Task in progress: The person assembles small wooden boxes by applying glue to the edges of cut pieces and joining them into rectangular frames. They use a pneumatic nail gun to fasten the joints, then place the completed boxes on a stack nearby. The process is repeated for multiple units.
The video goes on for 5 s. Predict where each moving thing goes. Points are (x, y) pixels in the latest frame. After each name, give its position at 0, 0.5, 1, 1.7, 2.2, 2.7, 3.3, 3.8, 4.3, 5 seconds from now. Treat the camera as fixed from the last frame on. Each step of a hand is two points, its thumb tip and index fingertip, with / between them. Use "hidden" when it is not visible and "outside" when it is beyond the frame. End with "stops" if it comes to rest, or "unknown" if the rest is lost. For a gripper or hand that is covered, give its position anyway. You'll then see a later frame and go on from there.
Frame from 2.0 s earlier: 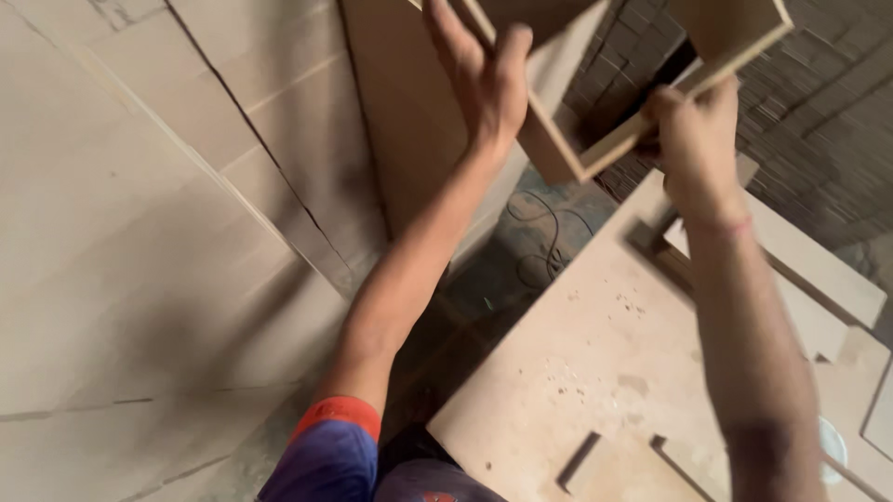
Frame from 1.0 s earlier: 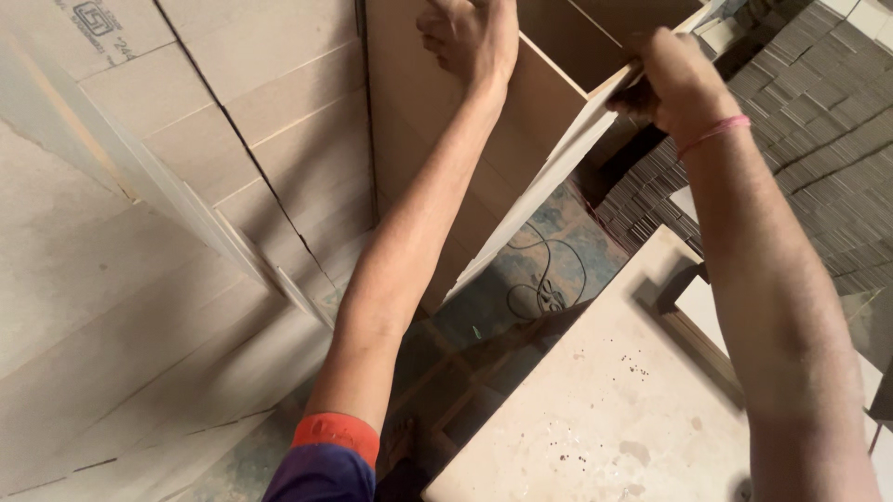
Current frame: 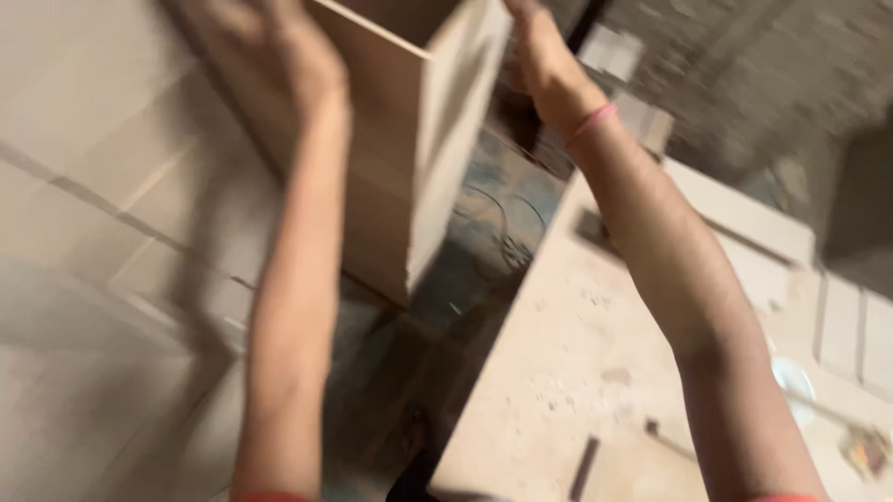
short wooden side panel: (879, 342) (879, 342) (835, 271) (892, 265) (678, 315) (515, 378) (606, 442) (666, 454) (662, 444) (562, 416)
short wooden side panel with logo: hidden hidden hidden (827, 261) (544, 330) (441, 380) (522, 415) (570, 425) (567, 422) (498, 408)
wooden glue stick: (823, 410) (823, 410) (823, 410) (823, 410) (823, 410) (823, 410) (823, 410) (823, 410) (823, 410) (717, 329)
right hand: outside/(510, 1) (738, 276)/(756, 272) (778, 287)/(796, 301) (833, 284)/(852, 293) (605, 356)/(607, 344) (504, 401)/(512, 366) (562, 394)/(573, 350) (612, 398)/(621, 361) (603, 395)/(606, 357) (700, 335)/(700, 329)

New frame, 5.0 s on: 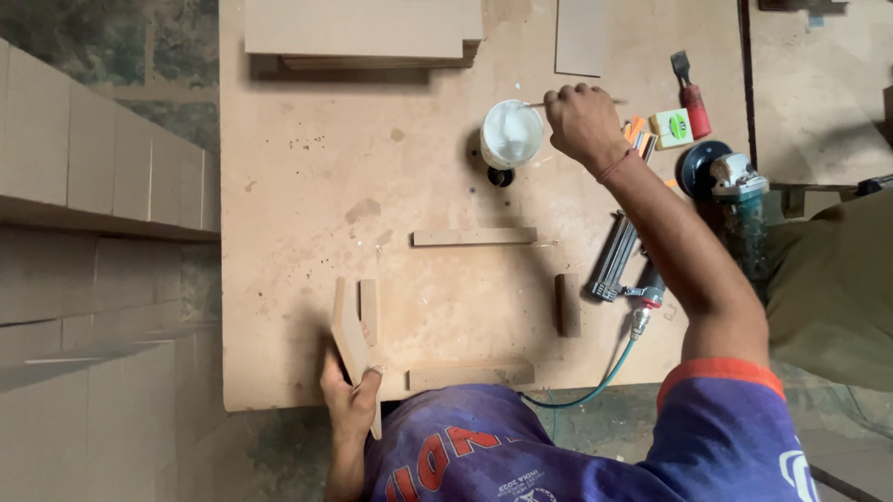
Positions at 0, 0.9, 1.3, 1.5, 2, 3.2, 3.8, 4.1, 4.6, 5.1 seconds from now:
short wooden side panel: (356, 351) (381, 308) (370, 319) (358, 311) (353, 318) (326, 342) (316, 352) (321, 336) (293, 329) (277, 334)
short wooden side panel with logo: (350, 354) (376, 310) (366, 321) (353, 315) (350, 321) (326, 342) (316, 352) (321, 336) (293, 329) (277, 334)
wooden glue stick: (572, 103) (544, 138) (494, 176) (426, 268) (386, 359) (404, 326) (406, 322) (436, 374) (382, 313) (399, 308)
left hand: (374, 366)/(354, 327) (390, 353)/(372, 298) (381, 359)/(365, 306) (378, 357)/(360, 303) (378, 367)/(363, 312) (339, 367)/(315, 328) (329, 376)/(323, 331) (323, 368)/(296, 322) (263, 339)/(268, 287) (255, 354)/(253, 289)
right hand: (558, 123)/(557, 115) (546, 152)/(545, 144) (493, 175)/(481, 174) (433, 273)/(416, 260) (388, 359)/(366, 345) (431, 334)/(394, 327) (440, 324)/(401, 320) (475, 376)/(433, 366) (391, 331)/(381, 306) (420, 326)/(397, 308)

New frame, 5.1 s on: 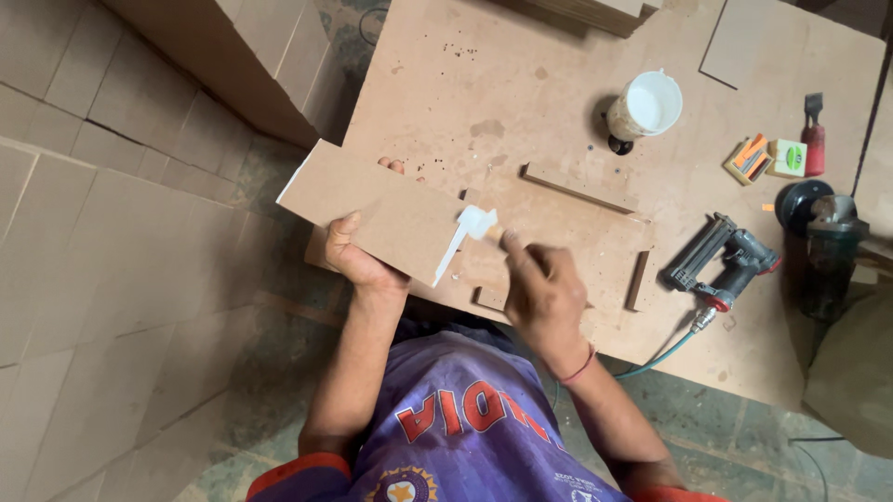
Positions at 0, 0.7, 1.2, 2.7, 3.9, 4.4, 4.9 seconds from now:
short wooden side panel: (374, 212) (393, 183) (478, 238) (419, 177) (356, 213) (398, 217) (430, 222)
short wooden side panel with logo: (374, 212) (393, 183) (479, 239) (421, 175) (608, 281) (612, 282) (617, 282)
wooden glue stick: (502, 240) (523, 246) (561, 199) (690, 128) (704, 94) stops
left hand: (353, 219)/(367, 161) (430, 226)/(387, 169) (454, 262)/(454, 227) (414, 203)/(423, 187) (378, 203)/(405, 194) (388, 222)/(415, 190) (430, 233)/(429, 188)
right hand: (513, 265)/(505, 237) (487, 268)/(519, 224) (514, 208)/(543, 177) (664, 143)/(658, 116) (604, 278)/(615, 287) (614, 282)/(621, 286) (621, 246)/(668, 242)

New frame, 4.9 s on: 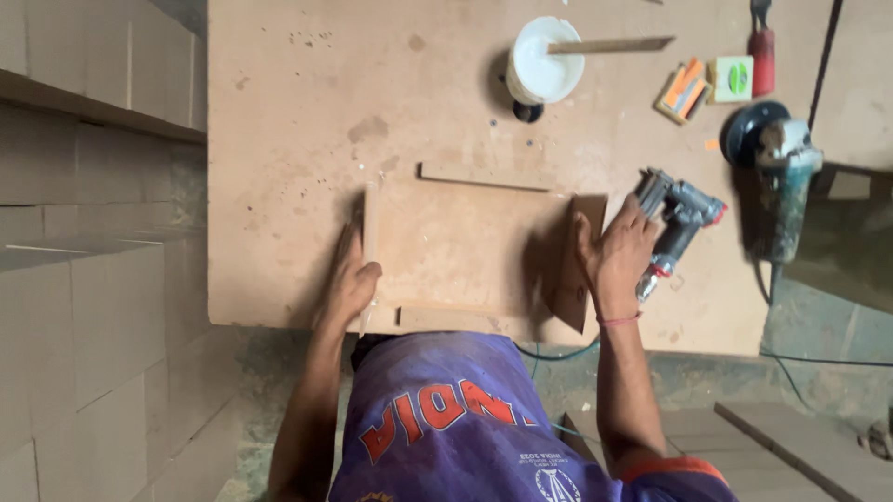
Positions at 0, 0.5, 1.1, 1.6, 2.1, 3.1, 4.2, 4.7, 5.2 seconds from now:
short wooden side panel: (370, 254) (375, 259) (374, 244) (374, 238) (365, 245) (365, 240) (367, 248) (325, 256) (325, 256)
short wooden side panel with logo: (579, 262) (567, 264) (567, 264) (567, 264) (563, 258) (569, 258) (563, 271) (519, 284) (519, 284)
long wooden side panel: hidden outside (435, 145) (481, 181) (472, 184) (483, 181) (474, 189) stops
left hand: (373, 266)/(357, 218) (373, 266)/(359, 217) (383, 221)/(357, 180) (371, 231)/(362, 165) (370, 224)/(362, 166) (372, 218)/(370, 159) (376, 208)/(360, 168) (278, 191)/(276, 178) (286, 175)/(286, 162)
right hand: (576, 216)/(626, 197) outside (483, 158)/(479, 147) (525, 198)/(521, 190) (548, 199)/(573, 167) (585, 222)/(593, 185) (567, 214)/(587, 189) outside outside

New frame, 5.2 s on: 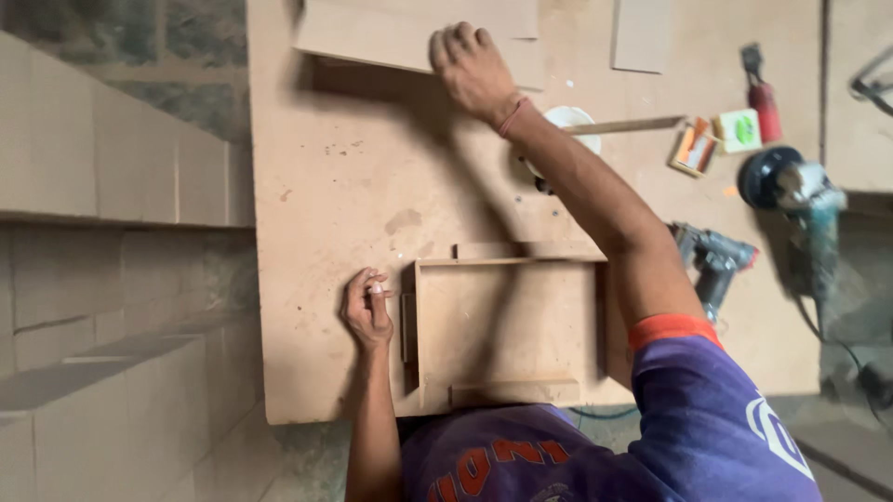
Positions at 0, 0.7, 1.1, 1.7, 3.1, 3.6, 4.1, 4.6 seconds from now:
short wooden side panel: (413, 332) (451, 311) (468, 345) (455, 344) (438, 341) stops
short wooden side panel with logo: (615, 332) (615, 332) (615, 332) (615, 332) (663, 318) (648, 339) (662, 366) (662, 366)
long wooden side panel: (419, 45) (651, 443) (588, 420) (593, 411) (558, 412) (543, 400) stops
left hand: (374, 285)/(369, 269) (459, 338)/(461, 310) (497, 458)/(515, 402) (485, 459)/(495, 422) (683, 430)/(703, 391) (660, 406)/(670, 379) (651, 398)/(665, 371) (646, 401)/(659, 373)
right hand: (442, 62)/(440, 29) (634, 444)/(659, 431) (598, 436)/(617, 415) (594, 422)/(621, 408) (672, 406)/(671, 391) (654, 394)/(648, 386) (671, 387)/(668, 381) unknown

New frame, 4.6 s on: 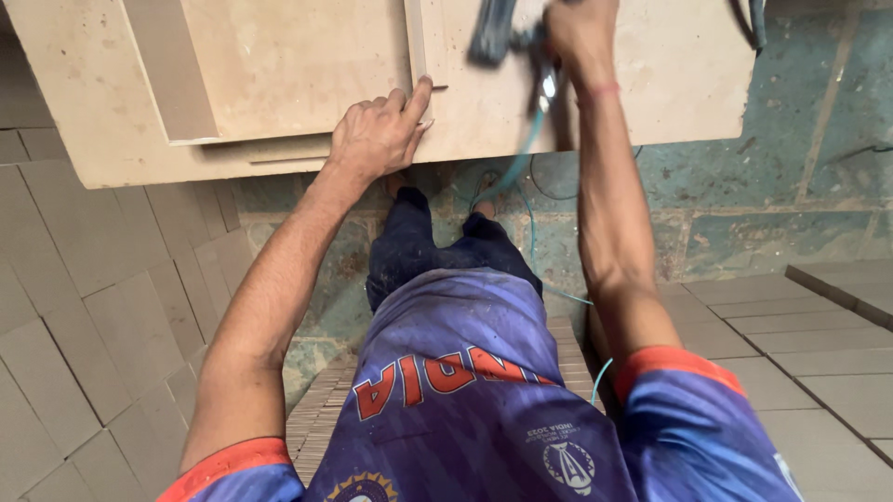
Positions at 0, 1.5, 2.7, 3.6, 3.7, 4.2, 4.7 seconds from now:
pneumatic nail gun: hidden (495, 142) (516, 134) (490, 181) (487, 179) (489, 181) (491, 188)
left hand: (422, 130)/(422, 79) (429, 124)/(423, 60) (398, 150)/(390, 115) (448, 184)/(442, 186) (447, 185)/(440, 186) (442, 187)/(435, 183) (439, 192)/(430, 181)

